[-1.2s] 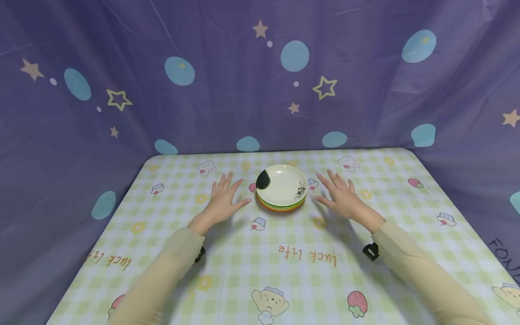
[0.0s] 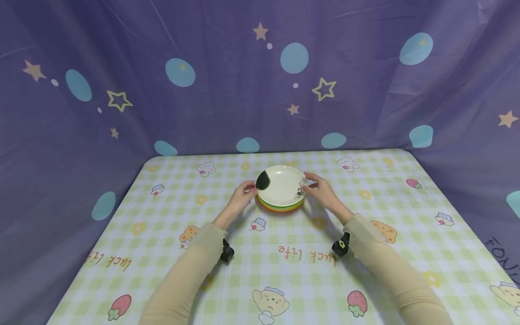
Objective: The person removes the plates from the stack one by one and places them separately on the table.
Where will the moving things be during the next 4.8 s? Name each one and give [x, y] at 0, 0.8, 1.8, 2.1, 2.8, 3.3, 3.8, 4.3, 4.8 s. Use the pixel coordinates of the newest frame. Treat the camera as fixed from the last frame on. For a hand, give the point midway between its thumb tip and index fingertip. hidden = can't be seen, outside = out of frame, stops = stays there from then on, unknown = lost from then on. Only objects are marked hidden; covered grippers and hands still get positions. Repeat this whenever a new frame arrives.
cream plate with black pattern: [281, 185] [282, 185] [298, 180] [307, 180] [331, 182] [339, 187] [340, 194] stops
right hand: [298, 180] [301, 183] [316, 179] [325, 178] [349, 179] [355, 184] [357, 188] [357, 190] [348, 179]

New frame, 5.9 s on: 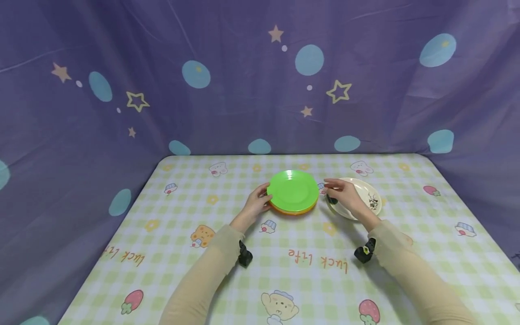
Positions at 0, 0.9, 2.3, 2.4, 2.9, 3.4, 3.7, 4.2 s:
green plastic plate: [293, 190] [293, 190] [293, 191] [293, 191] [296, 190] [297, 190] [300, 190] [308, 190]

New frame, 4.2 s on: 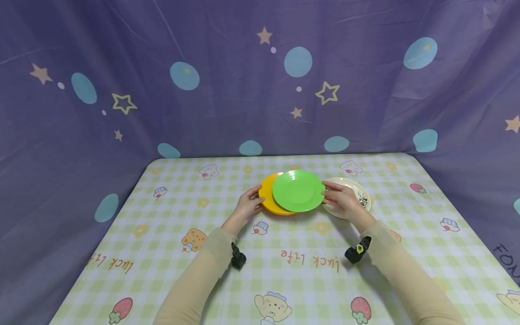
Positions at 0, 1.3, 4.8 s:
green plastic plate: [299, 190] [329, 186] hidden
right hand: [318, 187] [349, 185] unknown

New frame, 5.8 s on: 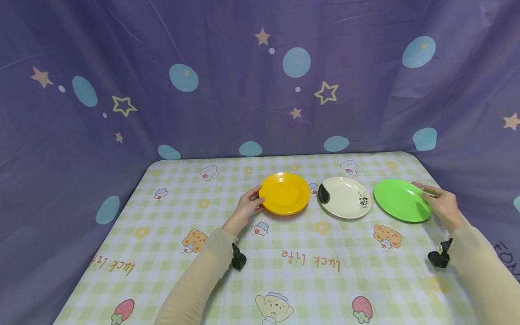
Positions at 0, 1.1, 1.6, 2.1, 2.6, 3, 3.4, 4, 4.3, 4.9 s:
right hand: [415, 189] [350, 182] [325, 184] [311, 188] [303, 189] [301, 190] [301, 191] [303, 193] [305, 191] [309, 191]

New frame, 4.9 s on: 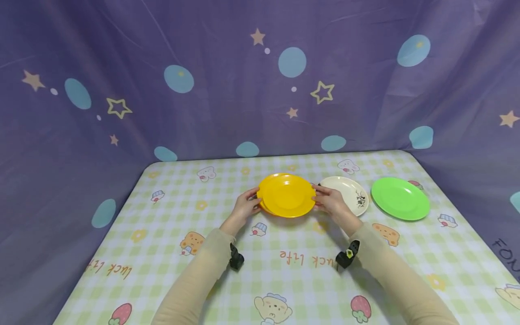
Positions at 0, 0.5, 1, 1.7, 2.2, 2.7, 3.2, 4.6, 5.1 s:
yellow plastic plate: [288, 196] [291, 197] [298, 201] [315, 214] [325, 225] [339, 237] [353, 251] [358, 253] [358, 253]
right hand: [307, 191] [310, 191] [317, 193] [330, 201] [339, 207] [347, 215] [355, 223] [357, 226] [348, 212]

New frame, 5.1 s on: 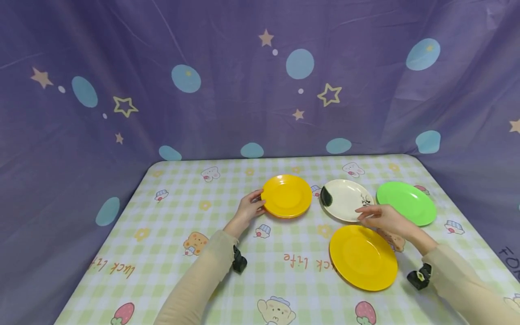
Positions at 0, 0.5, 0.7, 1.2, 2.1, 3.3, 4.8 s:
right hand: [354, 216] [334, 211] [328, 209] [314, 201] [306, 191] [306, 194] [315, 194]

